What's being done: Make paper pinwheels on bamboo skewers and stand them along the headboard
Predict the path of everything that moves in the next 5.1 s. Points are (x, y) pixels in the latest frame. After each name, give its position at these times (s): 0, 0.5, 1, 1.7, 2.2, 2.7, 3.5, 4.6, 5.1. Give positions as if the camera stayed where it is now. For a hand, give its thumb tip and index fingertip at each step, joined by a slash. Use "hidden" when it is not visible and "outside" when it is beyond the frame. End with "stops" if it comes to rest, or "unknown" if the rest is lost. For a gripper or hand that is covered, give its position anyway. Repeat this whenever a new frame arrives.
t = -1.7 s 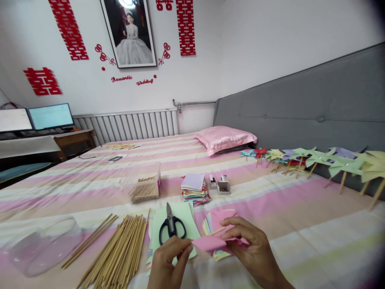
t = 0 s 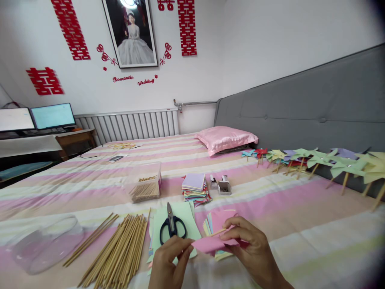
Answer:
pink paper pinwheel on a bamboo skewer: (210, 242) (210, 242) (211, 242) (211, 242) (212, 243) (216, 230) (213, 212) (223, 218) (226, 220)
left hand: (192, 247)/(199, 243) (192, 248)/(199, 243) (191, 249)/(198, 243) (191, 249)/(198, 244) (193, 250)/(200, 246) (197, 247)/(202, 252) (212, 245)/(211, 244) (213, 248)/(214, 246) (216, 250)/(217, 246)
right hand: (225, 239)/(222, 241) (224, 240)/(222, 242) (224, 240)/(222, 242) (224, 240)/(221, 241) (226, 238)/(223, 240) (222, 230)/(227, 216) (224, 220)/(224, 231) (229, 217)/(226, 214) (229, 215)/(227, 216)

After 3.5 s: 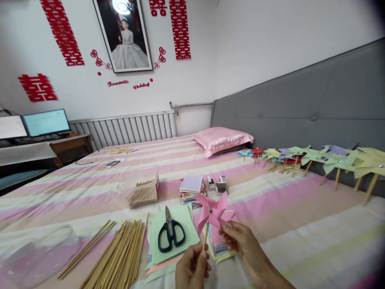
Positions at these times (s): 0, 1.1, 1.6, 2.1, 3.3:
pink paper pinwheel on a bamboo skewer: (211, 214) (220, 220) (223, 222) (225, 222) (221, 222)
right hand: (221, 223)/(222, 234) (226, 219)/(223, 216) (226, 217)/(224, 219) (226, 218)/(226, 222) (232, 214)/(232, 213)

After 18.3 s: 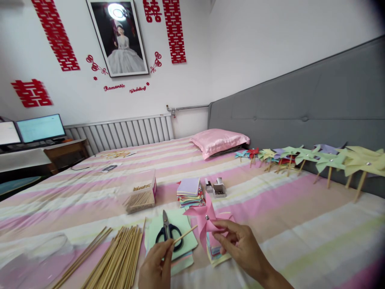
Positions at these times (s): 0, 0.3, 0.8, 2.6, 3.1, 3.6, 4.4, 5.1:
pink paper pinwheel on a bamboo skewer: (205, 218) (206, 219) (204, 217) (207, 207) (195, 216) (188, 230) (187, 239) (189, 228)
right hand: (216, 235)/(211, 223) (215, 233)/(211, 226) (218, 231)/(215, 225) (207, 238)/(202, 244) (209, 238)/(212, 258) (208, 250)/(214, 271) (211, 258)/(210, 273) (209, 253)/(210, 268)

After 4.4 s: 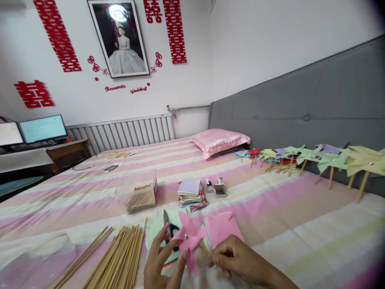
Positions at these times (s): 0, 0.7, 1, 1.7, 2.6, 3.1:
pink paper pinwheel on a bamboo skewer: (188, 238) (190, 228) (198, 215) (195, 222) (193, 231) (187, 245)
left hand: (183, 254)/(181, 240) (185, 253)/(180, 232) (188, 255)/(183, 234) (201, 261)/(189, 230) (188, 250)/(181, 236) (187, 249)/(185, 251)
right hand: (212, 258)/(211, 273) (210, 252)/(211, 267) (211, 243)/(209, 255) (207, 260)/(206, 272) (205, 269)/(206, 280) outside

